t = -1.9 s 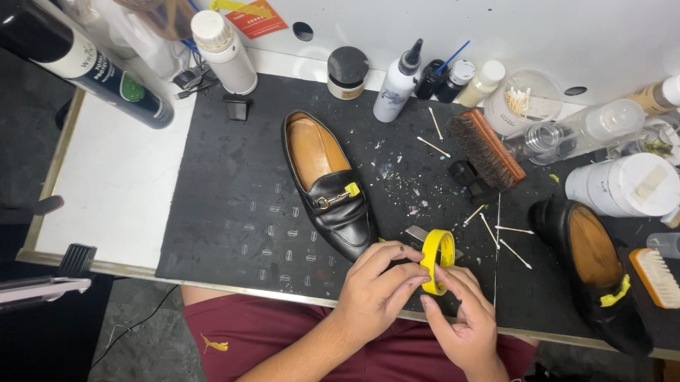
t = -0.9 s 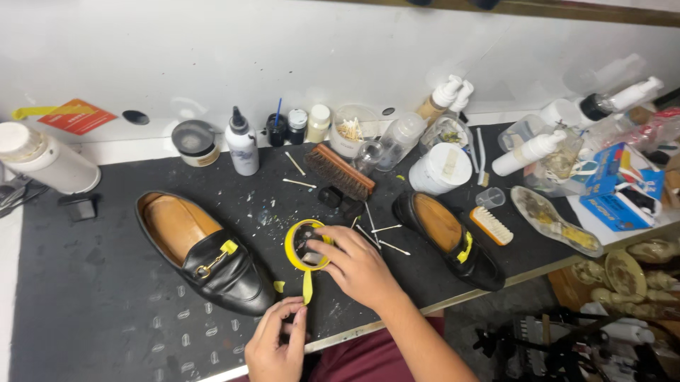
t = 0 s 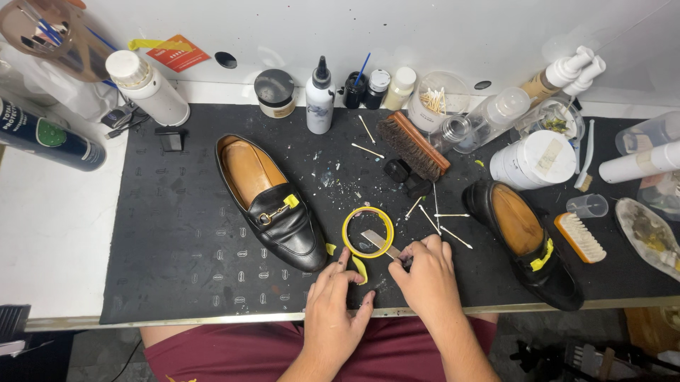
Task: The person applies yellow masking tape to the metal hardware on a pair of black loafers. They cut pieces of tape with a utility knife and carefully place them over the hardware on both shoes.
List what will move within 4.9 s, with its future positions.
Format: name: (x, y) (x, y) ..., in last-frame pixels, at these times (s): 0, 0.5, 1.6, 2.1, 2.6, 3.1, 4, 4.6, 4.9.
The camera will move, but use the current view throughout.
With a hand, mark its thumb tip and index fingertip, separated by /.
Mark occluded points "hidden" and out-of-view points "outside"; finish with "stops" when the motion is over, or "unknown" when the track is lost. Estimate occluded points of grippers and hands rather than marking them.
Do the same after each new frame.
yellow masking tape roll: (368, 231) (392, 204) (382, 207) stops
utility knife blade: (382, 245) (388, 247) (420, 228) (381, 221) (373, 234) (359, 229) (345, 246) stops
black leather loafer: (271, 203) (271, 203) (271, 203) (271, 203) (271, 203) (271, 203) (271, 203) (271, 203) (260, 193)
piece of yellow tape: hidden hidden hidden hidden hidden hidden (303, 278) (266, 273) (287, 246)
left hand: (369, 295)/(356, 279) (379, 225)/(359, 209) (370, 242)/(376, 221) (378, 241)/(368, 240) (368, 248)/(360, 242) (370, 256)/(367, 246) (302, 282)/(299, 269) (245, 273)/(243, 263) (259, 246)/(253, 240)
right hand: (397, 262)/(406, 256) (398, 257)/(407, 247) (430, 244)/(428, 244) (398, 238)/(403, 235) (388, 245)/(389, 238) (382, 248)/(378, 241) (314, 284)/(312, 262) (279, 280)/(283, 259) (295, 255)/(297, 241)

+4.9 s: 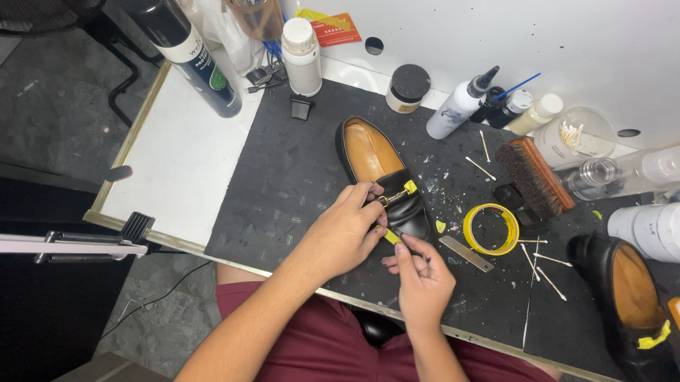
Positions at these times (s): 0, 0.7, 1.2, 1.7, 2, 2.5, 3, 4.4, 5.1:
black leather loafer: (382, 180) (382, 165) (388, 179) (396, 184) stops
piece of yellow tape: (392, 238) (413, 204) (411, 214) (404, 213) stops
left hand: (381, 231)/(377, 223) (404, 197)/(399, 190) (397, 207)/(392, 207) (389, 206)/(381, 202) (386, 207)/(380, 200) (386, 201)/(390, 179) (389, 204)/(396, 184) (393, 208)/(390, 201) (391, 209)/(387, 207)
right hand: (398, 249)/(402, 237) (413, 204)/(409, 201) (409, 214)/(406, 211) (401, 216)/(402, 213) (400, 216)/(404, 213) (403, 217)/(405, 207) (403, 216)/(404, 208) (407, 217)/(409, 211) (406, 221)/(408, 218)

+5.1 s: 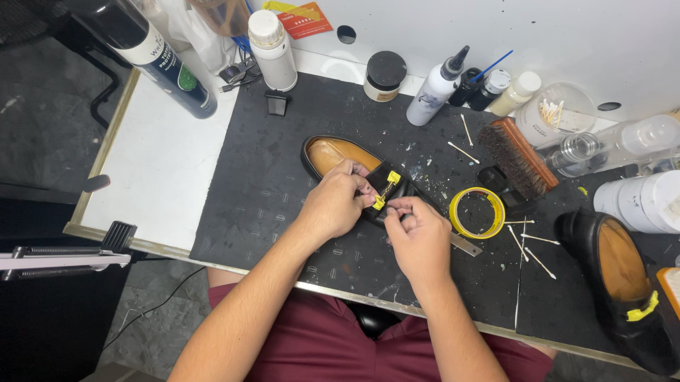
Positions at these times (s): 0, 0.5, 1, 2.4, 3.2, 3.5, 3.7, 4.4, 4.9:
yellow masking tape roll: (477, 212) (477, 212) (477, 212) (487, 214) (474, 243) (435, 243) (435, 229) (441, 173) (424, 181)
utility knife blade: (464, 245) (464, 245) (464, 245) (464, 245) (464, 245) (464, 245) (464, 245) (464, 245) (449, 234)
black leather loafer: (369, 175) (369, 175) (377, 183) (364, 190) (347, 177) stops
piece of yellow tape: (379, 203) (380, 201) (381, 205) (346, 206) (315, 185) stops
left hand: (373, 199)/(370, 197) (373, 199)/(371, 194) (374, 206)/(383, 192) (350, 198)/(354, 193) (447, 265)/(452, 249) (415, 258)/(412, 249) (408, 251)/(404, 241) (402, 234)/(399, 230) (402, 240)/(389, 236)
right hand: (388, 210)/(390, 207) (382, 227)/(383, 209) (373, 231)/(382, 203) (485, 246)/(489, 227) (459, 275)/(466, 257) (426, 273)/(431, 257) (426, 256)/(438, 251) (433, 198)/(439, 190) (460, 255)/(467, 245)

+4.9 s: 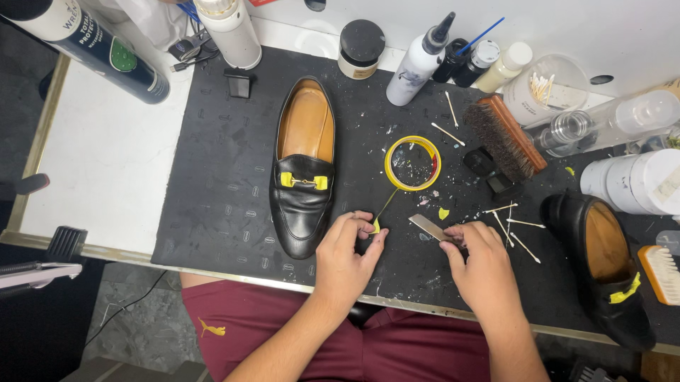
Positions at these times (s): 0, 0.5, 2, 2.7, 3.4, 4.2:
utility knife blade: (431, 228) (437, 240) (374, 203) (384, 214) (396, 238) (396, 238)
black leather loafer: (303, 168) (303, 168) (303, 168) (303, 168) (287, 176) (314, 196)
strip of yellow tape: hidden hidden (378, 216) (382, 233) (291, 164) (335, 209)
left hand: (382, 232)/(368, 229) (374, 227)/(360, 229) (375, 239)/(375, 228) (372, 236)/(370, 230) (277, 160)/(279, 157) (322, 214)/(320, 206)
right hand: (443, 244)/(449, 232) (447, 258)/(459, 245) (390, 217)/(392, 208) (400, 223)/(400, 217) (314, 227)/(338, 181) (346, 210)/(349, 196)

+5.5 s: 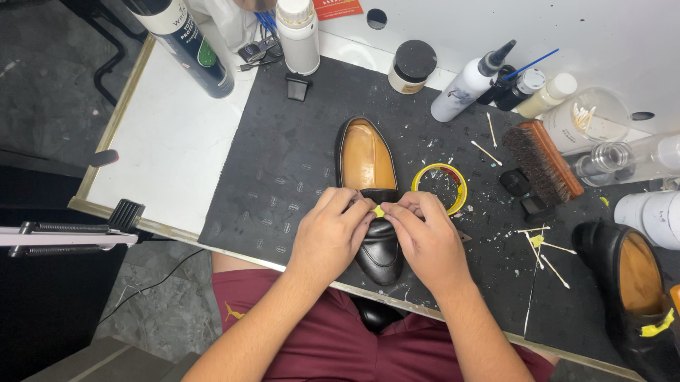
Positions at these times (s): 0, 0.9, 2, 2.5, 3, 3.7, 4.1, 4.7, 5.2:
strip of yellow tape: (378, 211) (371, 213) (375, 211) (380, 211) (380, 208) (377, 213) (392, 209) stops
left hand: (370, 219)/(372, 205) (366, 226)/(370, 204) (366, 224)/(368, 208) (370, 219)/(368, 208) (378, 220)/(372, 204) (378, 205)/(379, 199) (385, 222)/(383, 201) (390, 221)/(381, 212) (395, 214)/(383, 209)
right hand: (387, 219)/(385, 203) (384, 221)/(380, 203) (383, 218)/(384, 205) (385, 220)/(387, 206) (391, 216)/(391, 202) (395, 217)/(393, 204) (397, 216)/(399, 196) (401, 221)/(402, 206) (399, 225)/(405, 204)

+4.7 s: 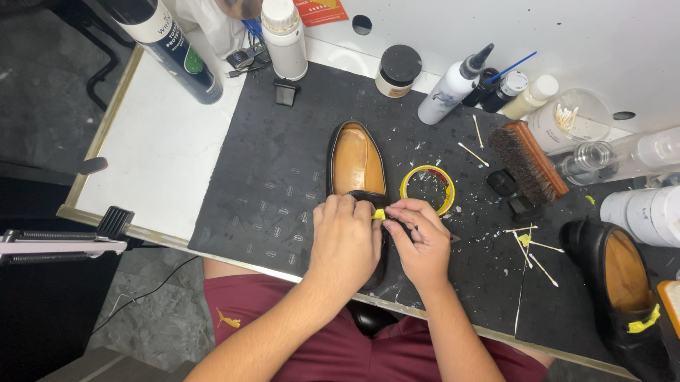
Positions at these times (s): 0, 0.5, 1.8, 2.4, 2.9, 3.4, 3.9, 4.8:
black leather loafer: (357, 198) (357, 198) (357, 198) (357, 198) (357, 198) (361, 210) (365, 193) (304, 175)
black leather loafer: (618, 298) (618, 298) (618, 298) (618, 298) (618, 298) (618, 298) (621, 275) (567, 326)
strip of yellow tape: (379, 214) (383, 212) (362, 216) stops
left hand: (377, 224)/(368, 215) (382, 216)/(370, 212) (343, 230)/(344, 207) (317, 204)/(320, 186) (321, 157)/(322, 147) (349, 200)/(329, 163) (402, 249)/(353, 181) (438, 248)/(436, 197)
right hand: (389, 223)/(390, 208) (387, 228)/(393, 207) (381, 224)/(384, 210) (392, 244)/(401, 236) (345, 319)/(346, 306) (430, 339)/(436, 324) (595, 308)/(642, 292) (550, 363)/(602, 341)

